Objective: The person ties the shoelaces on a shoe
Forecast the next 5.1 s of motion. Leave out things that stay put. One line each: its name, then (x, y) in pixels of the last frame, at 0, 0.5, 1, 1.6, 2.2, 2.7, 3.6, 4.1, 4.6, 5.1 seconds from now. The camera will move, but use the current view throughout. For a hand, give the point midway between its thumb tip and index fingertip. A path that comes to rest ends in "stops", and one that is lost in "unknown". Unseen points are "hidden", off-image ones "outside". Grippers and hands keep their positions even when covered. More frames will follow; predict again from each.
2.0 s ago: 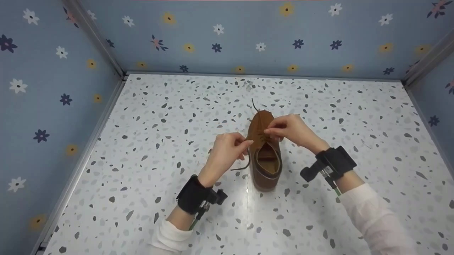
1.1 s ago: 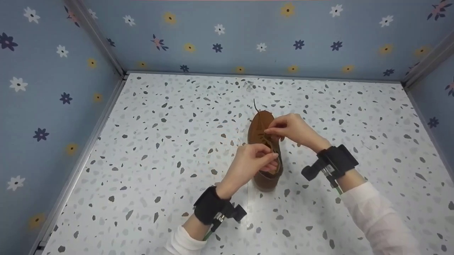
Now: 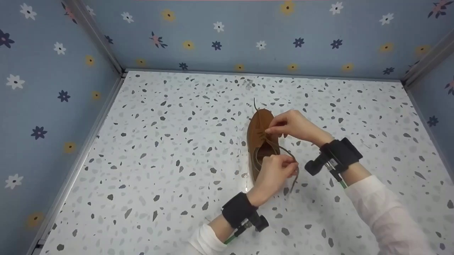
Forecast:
left hand: (292, 161) (276, 154) (259, 130) (260, 129) (257, 127) (258, 127) (255, 128) (259, 129) (266, 120) (261, 128)
right hand: (262, 129) (263, 130) (262, 130) (267, 127) (264, 141) (265, 145) (266, 140) (267, 136) stops

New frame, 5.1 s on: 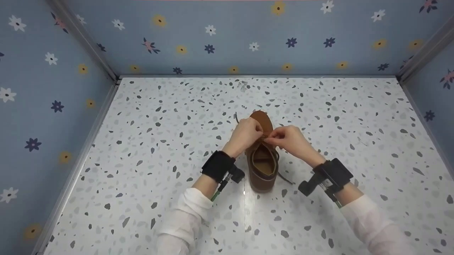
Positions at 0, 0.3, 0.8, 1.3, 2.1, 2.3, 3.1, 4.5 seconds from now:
left hand: (256, 131) (257, 130) (256, 131) (255, 132) (255, 132) (255, 132) (253, 129) (250, 138)
right hand: (262, 137) (262, 136) (261, 134) (264, 128) (261, 133) (260, 134) (261, 131) (265, 128)

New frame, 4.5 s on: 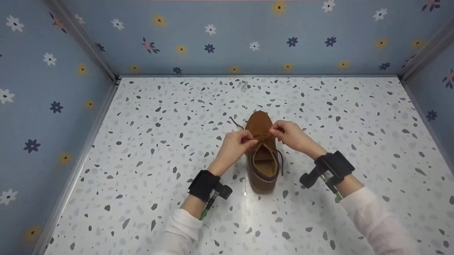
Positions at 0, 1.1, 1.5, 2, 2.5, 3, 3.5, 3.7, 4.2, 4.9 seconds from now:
left hand: (251, 139) (246, 148) (244, 149) (242, 150) (237, 152) (236, 152) (237, 147) (238, 147) (242, 146) (238, 148)
right hand: (266, 129) (271, 129) (271, 129) (272, 129) (271, 128) (275, 129) (274, 129) (272, 127) (270, 126) (274, 127)

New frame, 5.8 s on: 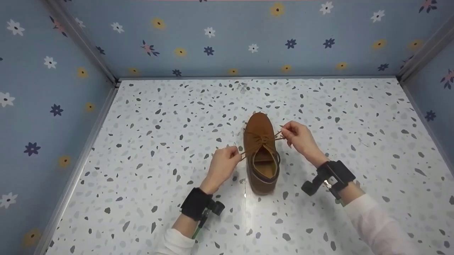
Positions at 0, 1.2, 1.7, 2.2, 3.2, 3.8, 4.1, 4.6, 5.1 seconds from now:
left hand: (233, 155) (229, 158) (240, 160) (237, 161) (233, 167) (232, 167) (234, 161) (244, 141) (260, 138)

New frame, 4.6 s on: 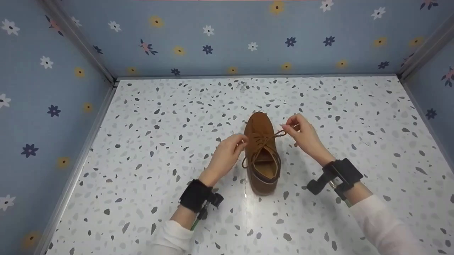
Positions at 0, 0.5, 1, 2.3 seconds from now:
left hand: (244, 141) (260, 137) (257, 135) unknown
right hand: (279, 122) (273, 132) (259, 139) unknown

